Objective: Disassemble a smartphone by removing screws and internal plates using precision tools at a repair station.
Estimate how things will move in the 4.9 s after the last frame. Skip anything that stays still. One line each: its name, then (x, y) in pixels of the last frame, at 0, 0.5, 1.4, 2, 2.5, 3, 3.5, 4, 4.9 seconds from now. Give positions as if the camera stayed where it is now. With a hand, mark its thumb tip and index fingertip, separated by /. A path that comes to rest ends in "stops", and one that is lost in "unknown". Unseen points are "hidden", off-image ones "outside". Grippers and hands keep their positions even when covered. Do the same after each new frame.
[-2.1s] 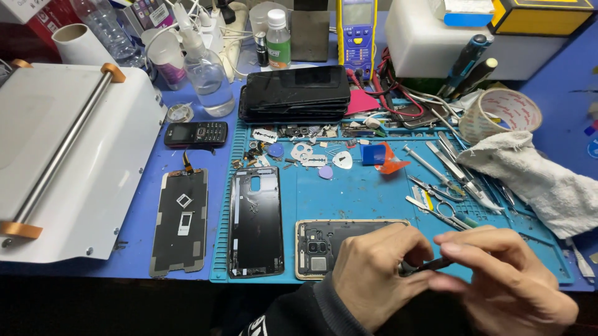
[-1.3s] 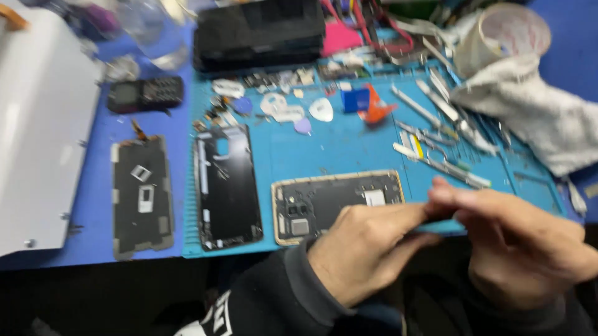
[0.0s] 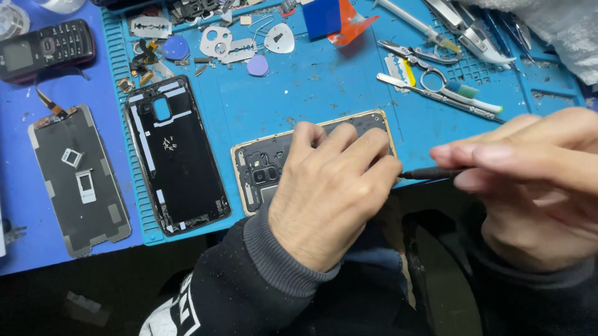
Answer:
dark precision screwdriver: (444, 173) (492, 154) (485, 136) (481, 126) (452, 131) (410, 140) (414, 124) (401, 148) (436, 136)
left hand: (386, 166)/(379, 173) (391, 179)/(389, 199) (152, 143)/(147, 146) (160, 157)/(148, 118) (307, 176)/(300, 155) (386, 173)/(394, 125) (396, 166)/(404, 116) (391, 165)/(393, 136) (361, 153)/(363, 156)
right hand: (464, 168)/(486, 164) (558, 137)/(544, 114) unknown

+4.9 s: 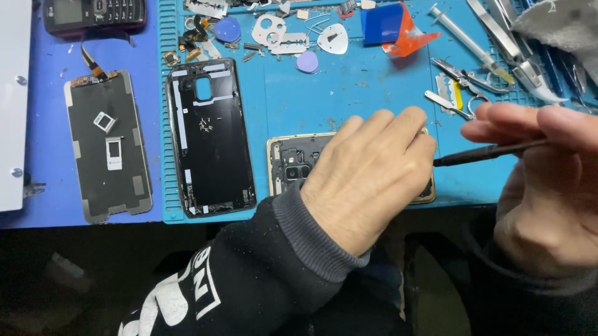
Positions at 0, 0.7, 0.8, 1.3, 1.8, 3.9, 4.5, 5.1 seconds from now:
dark precision screwdriver: (491, 152) (485, 152) (486, 147) (477, 156) (485, 143) (514, 134) (485, 125) (458, 140)
left hand: (412, 157)/(414, 161) (413, 150)/(412, 160) (412, 149)/(410, 162) (417, 148)/(416, 159) (415, 148)/(413, 160) (226, 134)/(201, 93) (382, 145)/(392, 123) (466, 155)/(443, 117)
right hand: (545, 144)/(555, 115) (542, 145)/(554, 104) (548, 149)/(549, 100) (530, 148)/(555, 96) (537, 142)/(550, 97) (592, 129)/(558, 103) (533, 102)/(559, 61) (503, 123)/(528, 98)

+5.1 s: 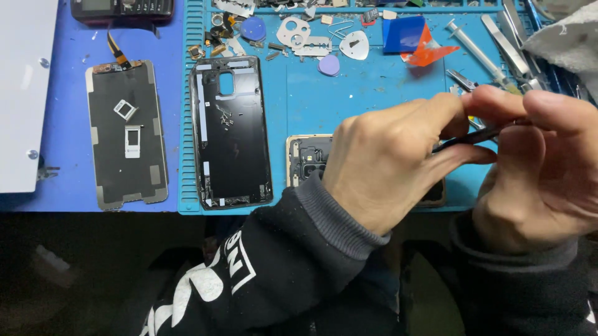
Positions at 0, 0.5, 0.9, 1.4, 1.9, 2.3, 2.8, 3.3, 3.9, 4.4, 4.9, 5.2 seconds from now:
dark precision screwdriver: (475, 137) (468, 140) (480, 133) (476, 139) (486, 130) (491, 124) (484, 137) (498, 128) (536, 143) (532, 139) (530, 142) (517, 139)
left hand: (482, 150)/(463, 113) (478, 157)/(455, 124) (471, 149)/(453, 118) (414, 143)/(419, 146) (424, 139)/(423, 143) (425, 138)/(424, 140) (428, 136)/(426, 145) (427, 137)/(424, 145) (429, 136)/(423, 145) (434, 137)/(425, 138) (432, 135)/(426, 133) (203, 84)/(203, 89)
right hand: (517, 123)/(543, 99) (494, 127)/(518, 100) (511, 122)/(519, 93) (486, 118)/(540, 103) (540, 108)/(556, 75) (545, 110)/(561, 62) (508, 113)/(549, 98) (545, 112)/(581, 62) outside/(586, 108) outside/(586, 91) outside/(581, 93) (578, 133)/(539, 111)

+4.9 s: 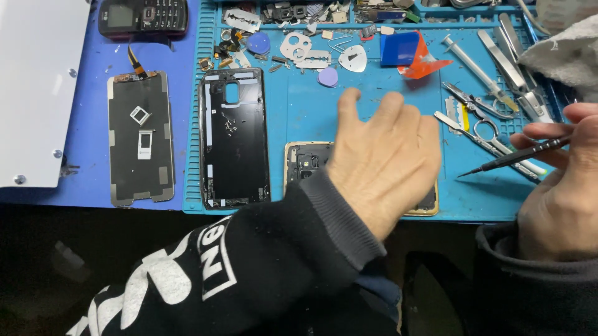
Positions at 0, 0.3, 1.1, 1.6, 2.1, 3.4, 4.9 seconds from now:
dark precision screwdriver: (523, 155) (513, 152) (496, 128) (491, 125) (476, 128) (473, 125) (471, 128)
left hand: (424, 145)/(419, 143) (211, 95)/(211, 100) (370, 182)/(374, 138) (418, 131)/(421, 125) (475, 140)/(470, 111) (418, 145)/(417, 146) (422, 134)/(420, 140)
right hand: (597, 125)/(572, 108) (572, 147)/(535, 125) (537, 101)/(572, 71) (523, 98)/(567, 67) (507, 103)/(528, 97) (500, 101)/(513, 78) (488, 110)/(527, 73)

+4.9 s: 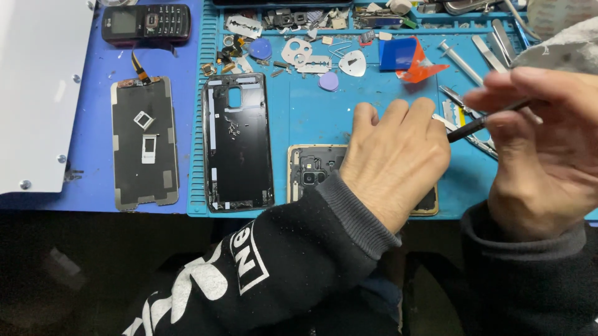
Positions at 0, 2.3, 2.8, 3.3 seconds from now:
dark precision screwdriver: (477, 126) hidden hidden (409, 276)
left hand: (428, 133)/(426, 139) (208, 142)/(220, 114) (355, 236)/(353, 212) (345, 256)/(345, 252)

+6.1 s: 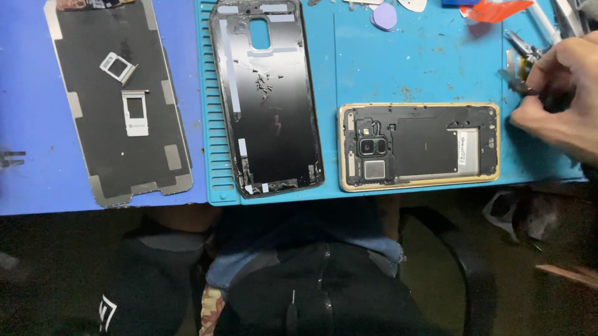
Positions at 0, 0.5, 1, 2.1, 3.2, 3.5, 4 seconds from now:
dark precision screwdriver: (533, 93) (566, 125) stops
flat metal pry tool: hidden hidden outside (572, 190) (531, 175) (537, 163) (552, 152)
right hand: (529, 101)/(541, 81) (587, 81)/(591, 66) outside/(593, 166) (553, 244)/(562, 228) (523, 207)/(488, 182) (524, 203)/(505, 190) (513, 215)/(506, 188)

